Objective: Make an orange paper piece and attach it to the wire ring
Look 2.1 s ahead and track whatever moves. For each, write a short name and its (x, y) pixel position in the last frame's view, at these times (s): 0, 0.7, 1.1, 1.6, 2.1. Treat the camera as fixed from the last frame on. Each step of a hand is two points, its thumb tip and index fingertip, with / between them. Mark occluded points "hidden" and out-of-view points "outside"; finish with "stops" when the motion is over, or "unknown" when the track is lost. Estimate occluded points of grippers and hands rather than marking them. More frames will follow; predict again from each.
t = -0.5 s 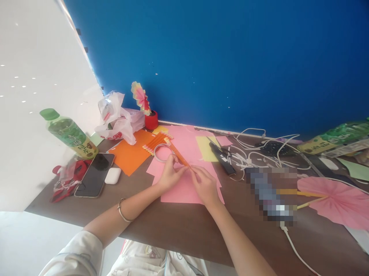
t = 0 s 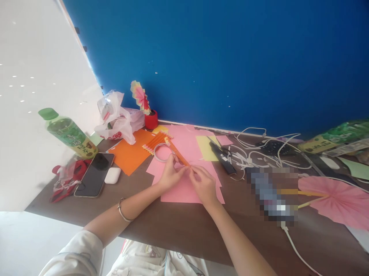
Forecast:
right hand: (193, 170)/(188, 169) (193, 172)/(187, 168) (192, 169)/(190, 170) (193, 167)/(192, 167) (230, 160)/(227, 155)

